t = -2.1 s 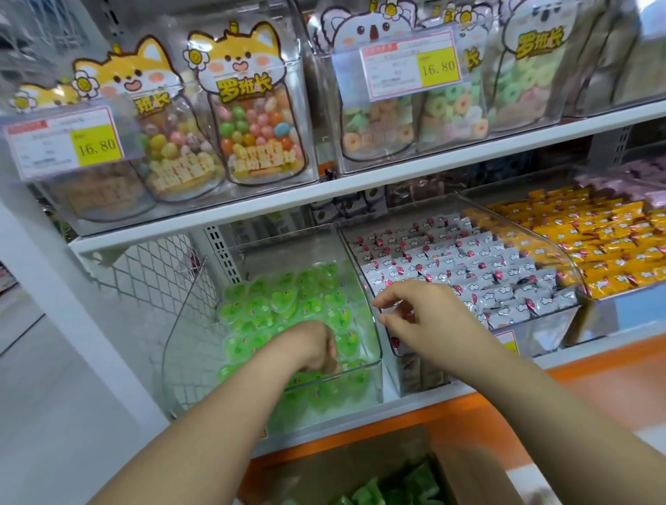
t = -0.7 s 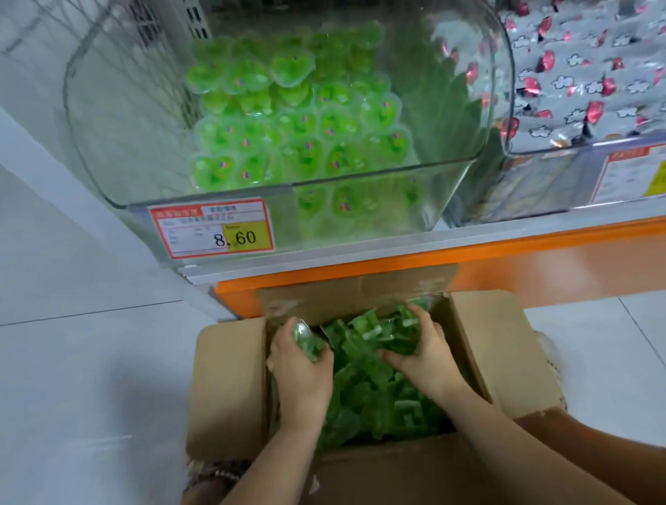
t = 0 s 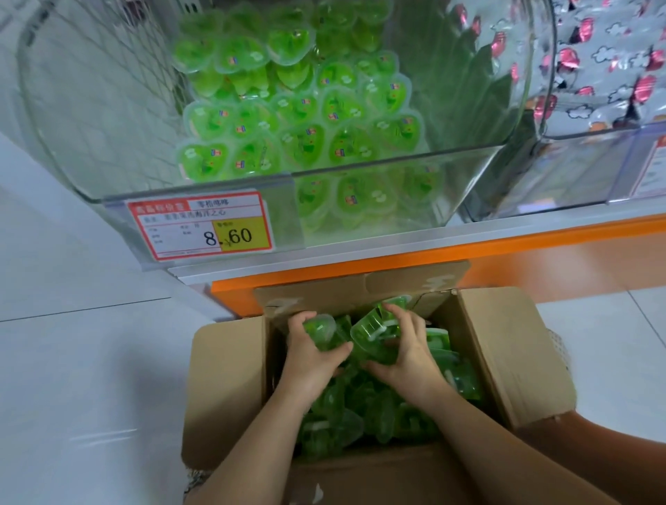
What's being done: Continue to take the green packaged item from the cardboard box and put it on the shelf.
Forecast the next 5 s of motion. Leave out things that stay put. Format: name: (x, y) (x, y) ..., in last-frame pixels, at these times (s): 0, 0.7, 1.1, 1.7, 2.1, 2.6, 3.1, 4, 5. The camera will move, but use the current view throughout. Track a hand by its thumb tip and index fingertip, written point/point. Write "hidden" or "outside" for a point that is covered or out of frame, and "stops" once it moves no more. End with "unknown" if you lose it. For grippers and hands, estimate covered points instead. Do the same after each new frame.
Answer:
handful of green jelly cups: (322, 331) (337, 339) (304, 354) (302, 349) (303, 343) (320, 408) outside hidden hidden
handful of green jelly cups: (377, 325) (379, 321) (383, 321) (380, 320) (388, 320) (436, 337) outside outside hidden
left hand: (351, 344)/(320, 310) (363, 357)/(338, 308) (329, 374)/(305, 314) (326, 367)/(301, 306) (327, 363)/(305, 300) (395, 457)/(329, 295) (268, 72)/outside (535, 18)/outside outside
right hand: (360, 363)/(378, 303) (374, 363)/(370, 301) (367, 347)/(371, 312) (356, 345)/(366, 306) (365, 341)/(369, 319) (382, 388)/(389, 377) (455, 83)/outside (382, 126)/outside (458, 152)/(395, 19)

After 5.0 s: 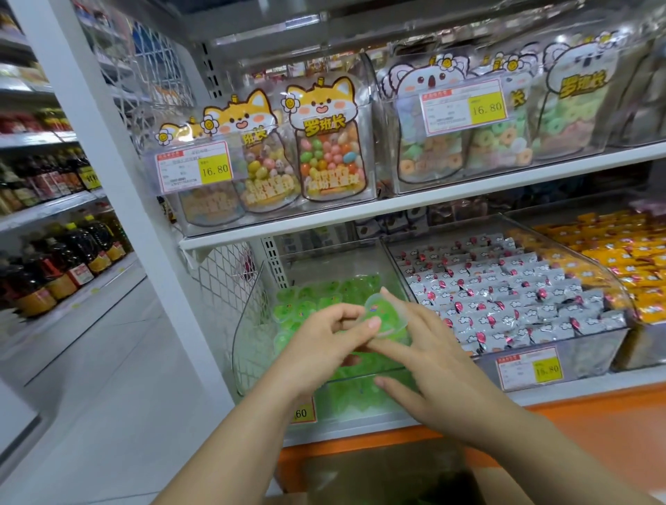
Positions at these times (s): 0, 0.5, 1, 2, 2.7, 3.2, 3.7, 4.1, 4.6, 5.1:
green heart-shaped jelly cup: (383, 315) (345, 283) (384, 297) (337, 290) (342, 295) (329, 302) hidden hidden hidden hidden
green heart-shaped jelly cup: hidden hidden hidden hidden hidden hidden (375, 309) (389, 290) (362, 281) (377, 297)
left hand: (379, 319)/(380, 319) (345, 291)/(343, 289) (382, 298)/(388, 286) (350, 299)/(340, 289) (350, 304)/(350, 283) (363, 356)/(345, 363) (374, 299)/(366, 301) (380, 298)/(375, 300) (353, 283)/(351, 279) (369, 293)/(362, 290)
right hand: (375, 380)/(354, 339) (410, 306)/(397, 298) (391, 291)/(386, 283) (402, 293)/(390, 288) (402, 297)/(390, 291) (394, 310)/(386, 301) (381, 302)/(385, 289) (399, 283)/(394, 284) (411, 284)/(403, 272) (404, 287)/(395, 279)

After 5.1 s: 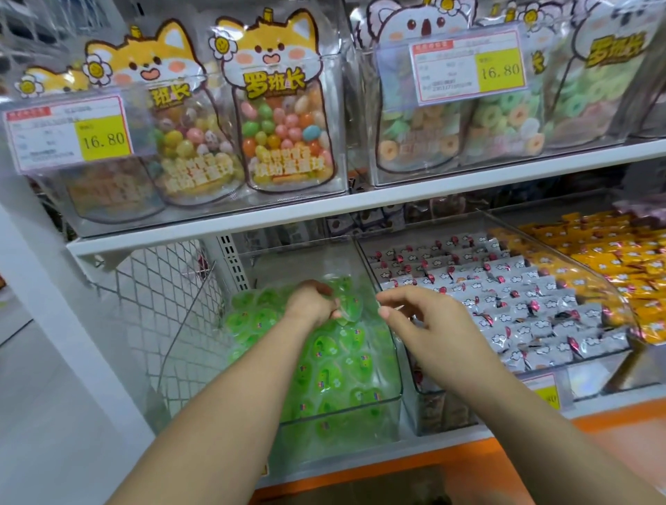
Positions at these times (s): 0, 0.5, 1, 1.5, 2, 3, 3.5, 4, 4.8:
green heart-shaped jelly cup: (348, 306) (335, 312) (335, 312) (335, 312) hidden hidden hidden hidden hidden
green heart-shaped jelly cup: hidden hidden hidden (236, 407) (236, 407) (329, 310) (357, 331) (354, 328) (351, 327)
left hand: (339, 300)/(331, 295) (333, 322)/(336, 292) (336, 317)/(344, 289) (235, 354)/(252, 329) (185, 367)/(209, 339) (319, 316)/(309, 318) (345, 342)/(345, 339) (355, 344)/(344, 325) (259, 375)/(270, 340)
right hand: (381, 303)/(369, 292) (377, 305)/(367, 295) (375, 304)/(367, 294) (336, 339)/(330, 333) (240, 372)/(234, 354) (347, 309)/(341, 307) (384, 322)/(376, 311) (377, 325)/(371, 314) (358, 342)/(350, 328)

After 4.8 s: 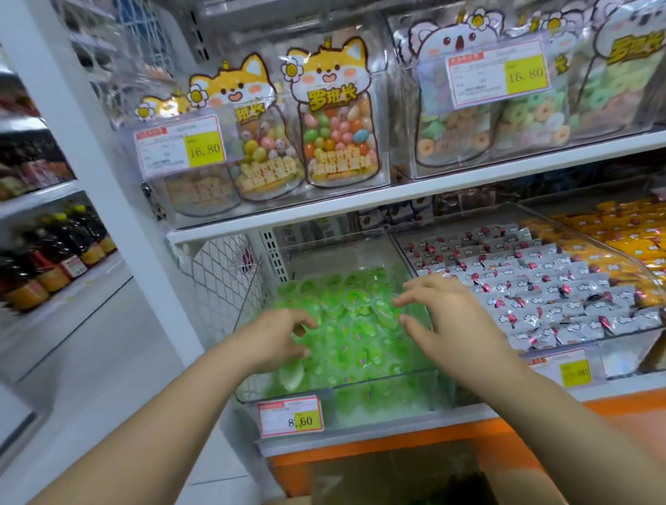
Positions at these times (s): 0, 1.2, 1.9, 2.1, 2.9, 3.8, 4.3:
green heart-shaped jelly cup: (292, 373) (384, 288) (364, 315) stops
left hand: (310, 350)/(317, 321) (381, 283)/(381, 265) (350, 322)/(350, 311) (346, 324)/(348, 310) (359, 320)/(358, 296) (392, 329)/(389, 298) (374, 433)/(388, 423)
right hand: (399, 319)/(392, 307) (396, 288)/(400, 289) (423, 303)/(415, 285) (421, 304)/(413, 286) (420, 307)/(411, 290) (419, 306)/(408, 287) (431, 391)/(422, 383)

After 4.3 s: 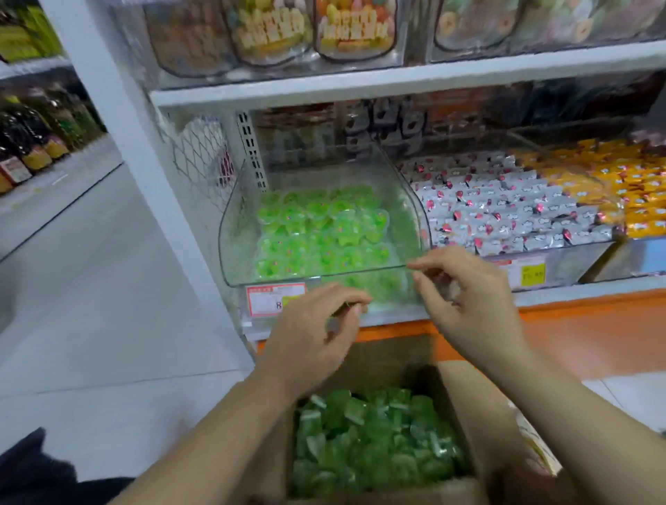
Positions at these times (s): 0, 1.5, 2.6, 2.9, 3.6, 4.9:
handful of green jelly cups: hidden (345, 450) (253, 294) (159, 230) (178, 224) hidden
handful of green jelly cups: hidden (380, 458) (380, 313) (278, 219) (325, 252) (347, 256)
left hand: (360, 302)/(372, 298) (357, 473)/(360, 429) (276, 320)/(281, 266) (200, 249)/(175, 196) (211, 244)/(192, 189) (301, 227)/(305, 212)
right hand: (416, 269)/(406, 265) (368, 481)/(370, 450) (362, 352)/(366, 303) (273, 250)/(272, 209) (301, 262)/(314, 242) (341, 188)/(338, 183)

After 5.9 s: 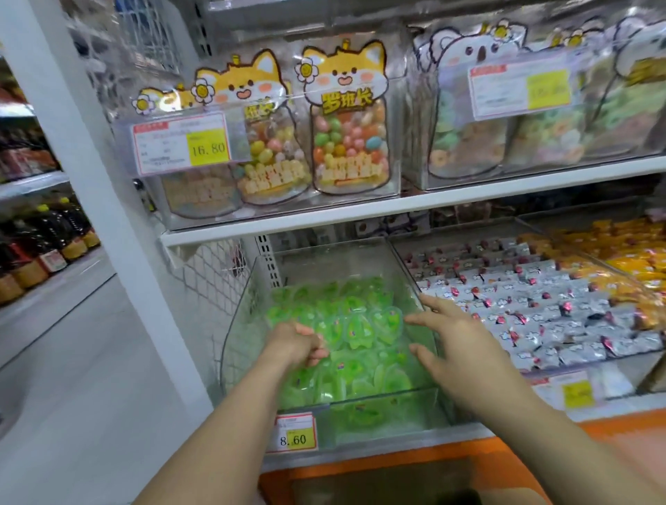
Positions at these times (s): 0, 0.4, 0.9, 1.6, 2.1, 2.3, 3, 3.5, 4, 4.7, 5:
green heart-shaped jelly cup: hidden hidden hidden hidden hidden hidden (312, 374) (251, 380) (261, 325) (270, 340) (270, 341)
left hand: (316, 342)/(313, 334) (321, 329)/(314, 327) (343, 357)/(340, 355) (286, 341)/(284, 328) (304, 347)/(296, 329) (295, 348)/(300, 325) (240, 362)/(251, 344) (236, 378)/(238, 368) (215, 383)/(226, 367) stops
right hand: (408, 340)/(396, 308) (404, 339)/(392, 311) (399, 343)/(389, 315) (401, 346)/(392, 318) (401, 344)/(392, 317) (400, 357)/(391, 333) (328, 354)/(320, 362) (261, 384)/(266, 360) (274, 312)/(272, 315) (276, 352)/(266, 321) (275, 349)/(262, 320)

